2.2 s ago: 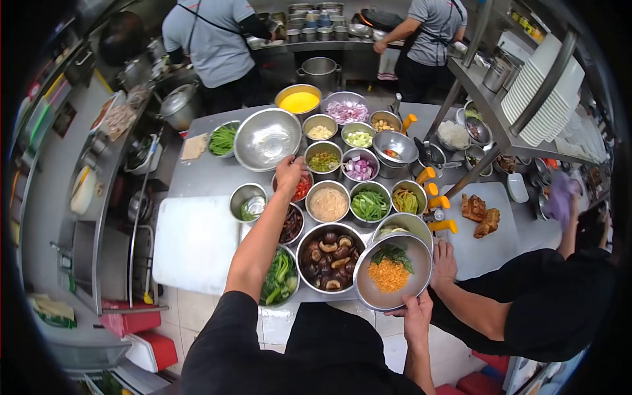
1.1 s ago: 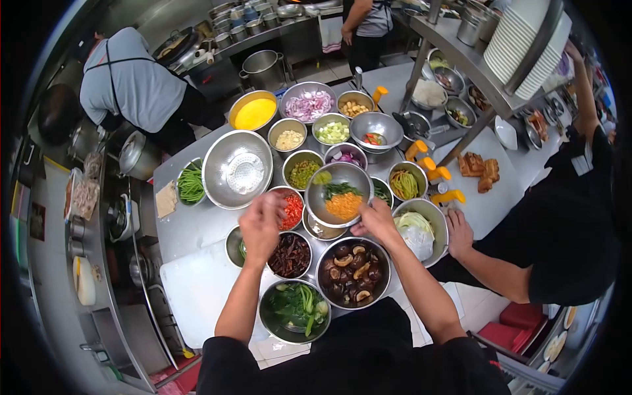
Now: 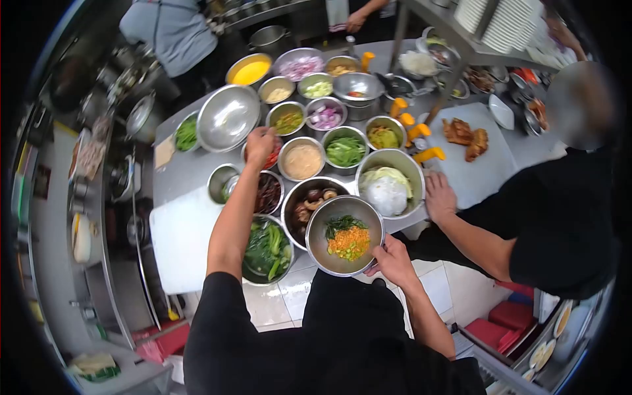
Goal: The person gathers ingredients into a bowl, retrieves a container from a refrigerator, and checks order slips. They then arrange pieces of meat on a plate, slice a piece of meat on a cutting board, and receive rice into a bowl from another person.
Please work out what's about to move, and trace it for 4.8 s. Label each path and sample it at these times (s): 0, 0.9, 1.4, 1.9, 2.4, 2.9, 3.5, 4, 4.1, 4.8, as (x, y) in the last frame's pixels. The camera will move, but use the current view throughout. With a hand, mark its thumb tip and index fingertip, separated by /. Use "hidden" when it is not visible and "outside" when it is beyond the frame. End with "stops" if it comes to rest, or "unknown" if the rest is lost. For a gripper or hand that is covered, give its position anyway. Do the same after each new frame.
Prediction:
steel bowl with diced carrots and greens: (345, 235) (324, 222) (423, 296) (498, 321) (558, 253) (565, 262) (570, 191) (562, 144) (560, 139) (554, 129)
steel mixing bowl: hidden hidden hidden (533, 124) (533, 124) (533, 124) (529, 118) (548, 126) (547, 138) (557, 158)
left hand: (274, 125)/(274, 127) (277, 128)/(271, 125) (376, 268)/(377, 257) (489, 338)/(481, 338) (550, 264)/(544, 269) (551, 163)/(544, 166) (526, 122)/(524, 126) (547, 132)/(539, 126) (545, 145)/(539, 142) (550, 162)/(547, 159)
right hand: (373, 247)/(365, 239) (352, 233)/(349, 230) (434, 308)/(430, 301) (497, 333)/(495, 329) (555, 266)/(552, 264) (564, 273)/(562, 269) (573, 200)/(570, 198) (569, 148)/(564, 146) (566, 139)/(562, 139) (560, 129)/(556, 126)

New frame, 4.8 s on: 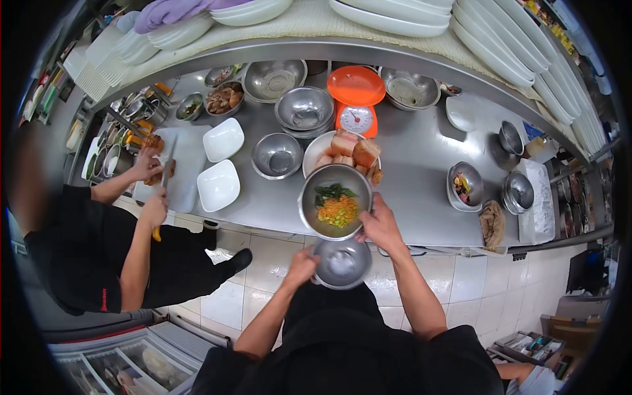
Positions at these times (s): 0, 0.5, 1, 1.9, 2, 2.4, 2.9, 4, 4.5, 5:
steel bowl with diced carrots and greens: (336, 201) (358, 199) (438, 216) (405, 201) (401, 196) (341, 172) (274, 204) (266, 148) stops
steel mixing bowl: (342, 262) (334, 256) (418, 201) stops
steel mixing bowl: (276, 155) (276, 155) (276, 155) (276, 155) (276, 155) (276, 155) (276, 155) (351, 169) (319, 192) (277, 211)
white square dish: hidden hidden hidden outside outside (282, 209) (253, 213) (269, 174) (268, 165) (268, 165)
left hand: (311, 255)/(317, 248) (311, 255)/(312, 251) (365, 135)/(348, 128) outside outside (290, 209)/(261, 216) (287, 233)/(283, 225) (282, 183)/(283, 176) (292, 184)/(316, 190) (252, 211)/(274, 207)
right hand: (362, 210)/(362, 199) (380, 219)/(384, 208) (447, 236)/(452, 223) (417, 221)/(420, 205) (413, 216)/(415, 201) (365, 179)/(363, 170) (291, 198)/(297, 194) (353, 209)/(357, 204) (320, 227)/(324, 223) (268, 245)/(285, 235)

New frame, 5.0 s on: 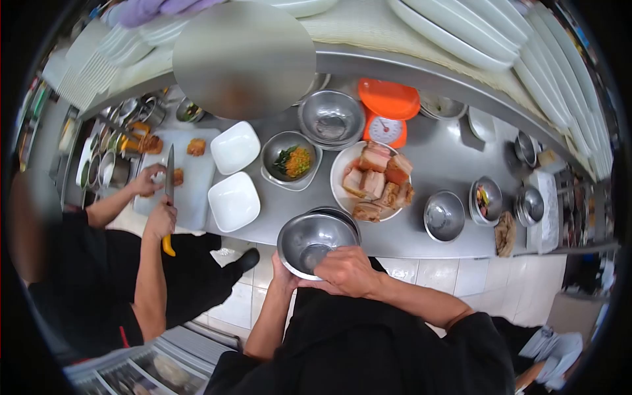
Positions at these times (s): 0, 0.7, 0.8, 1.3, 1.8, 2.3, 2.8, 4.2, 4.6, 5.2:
steel mixing bowl: (443, 215) (443, 215) (443, 215) (443, 215) (444, 209) (399, 264) (272, 326) hidden (83, 175) (82, 174)
steel mixing bowl: (316, 245) (280, 312) (263, 327) (209, 359) (203, 359) (293, 254) (291, 240) hidden hidden hidden
steel mixing bowl: (334, 217) (331, 122) (329, 126) (459, 207) (440, 207) (409, 265) (271, 321) hidden (82, 171) (87, 158)
left hand: (280, 236)/(303, 230) (270, 327)/(272, 320) (260, 342)/(261, 340) (213, 367)/(218, 361) (206, 367)/(210, 368) (279, 257)/(282, 246) (248, 311)/(260, 313) unknown
right hand: (311, 284)/(329, 274) (331, 147)/(336, 140) (316, 157)/(321, 150) (444, 214)/(449, 216) (425, 220)/(434, 212) (391, 277)/(397, 277) (278, 331)/(280, 326) unknown

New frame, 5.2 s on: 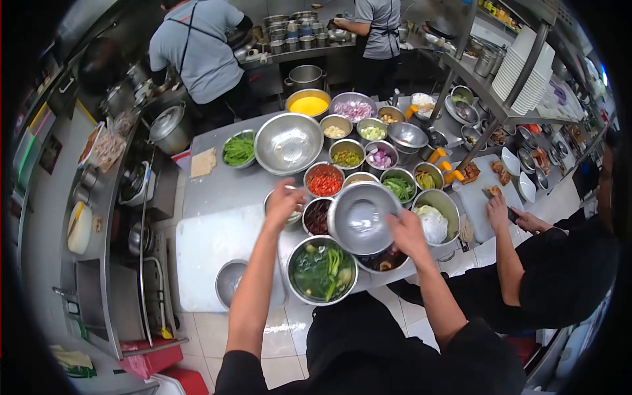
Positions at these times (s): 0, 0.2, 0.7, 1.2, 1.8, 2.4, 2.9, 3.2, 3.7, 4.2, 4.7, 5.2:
small metal spoon: hidden hidden (338, 160) (330, 164) (361, 151) hidden hidden hidden (383, 118) (386, 103) (377, 101) (396, 110)
steel mixing bowl: (364, 217) (406, 197) (411, 173) (401, 167) (379, 157) (404, 171) (403, 183) (404, 186) (409, 185) (414, 162) (411, 160) (417, 174)
left hand: (301, 189)/(291, 180) (338, 166)/(331, 165) (335, 153)/(335, 158) (317, 158)/(323, 161) (347, 148)/(348, 152) (375, 96)/(374, 101) (379, 107)/(381, 111) (381, 111)/(383, 114) (378, 112)/(382, 113) (378, 95)/(380, 102) (371, 94)/(373, 99) (393, 103)/(392, 106)
right hand: (389, 215)/(385, 217) (426, 205)/(421, 199) (430, 179)/(424, 171) (416, 173)/(412, 163) (394, 165)/(390, 158) (422, 177)/(418, 169) (422, 188)/(418, 178) (422, 189)/(418, 179) (428, 189)/(424, 180) (431, 169)/(427, 162) (427, 168)/(424, 161) (433, 181)/(431, 173)

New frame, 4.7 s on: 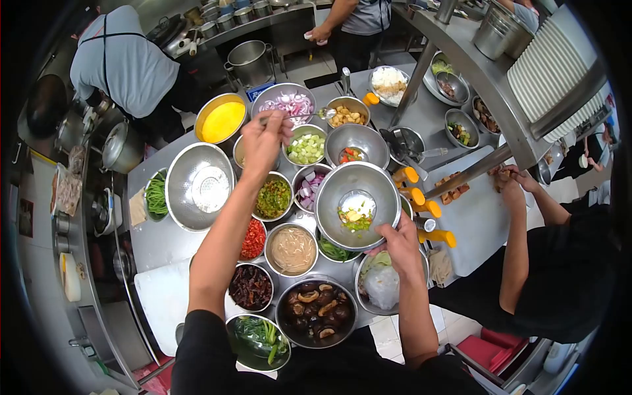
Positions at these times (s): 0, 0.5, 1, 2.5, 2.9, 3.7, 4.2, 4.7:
small metal spoon: (294, 117) (340, 110) hidden hidden hidden hidden (239, 155) (255, 164)
steel mixing bowl: (181, 334) (181, 334) (181, 334) (181, 334) (193, 345) (366, 248) (353, 221) (319, 212)
steel mixing bowl: (357, 205) (366, 226) (370, 224) (186, 286) (161, 297) stops
left hand: (280, 110)/(288, 112) (333, 101)/(332, 103) (322, 104)/(328, 104) (153, 288)/(155, 282) (154, 311)/(156, 309) (331, 113)/(332, 116) (232, 147)/(233, 147) (235, 165)/(241, 167)
right hand: (379, 224)/(378, 204) (387, 243)/(387, 224) (392, 242)/(389, 221) (204, 295)/(205, 275) (201, 333)/(201, 321) (391, 260)/(396, 247) (388, 227)/(390, 219) (360, 212)/(358, 205)

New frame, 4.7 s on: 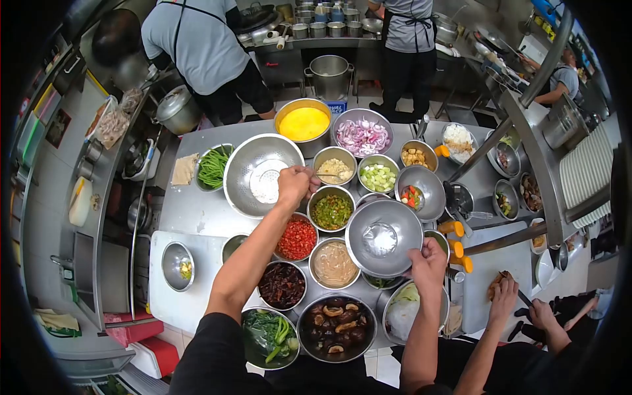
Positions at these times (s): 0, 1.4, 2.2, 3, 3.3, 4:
small metal spoon: (329, 175) hidden (305, 207) (271, 248) (276, 244) (250, 244)
steel mixing bowl: (384, 237) (398, 242) (378, 243) (363, 252) (362, 256) (345, 253)
left hand: (310, 168)/(314, 172) (305, 207)/(306, 205) (279, 206)/(284, 206) (263, 242)/(266, 244) (260, 239)/(264, 241) (233, 243)/(240, 244)
right hand: (413, 248)/(413, 241) (424, 255)/(426, 251) (406, 252)/(408, 249) (397, 262)/(398, 257) (394, 264)/(395, 260) (377, 259)/(378, 254)

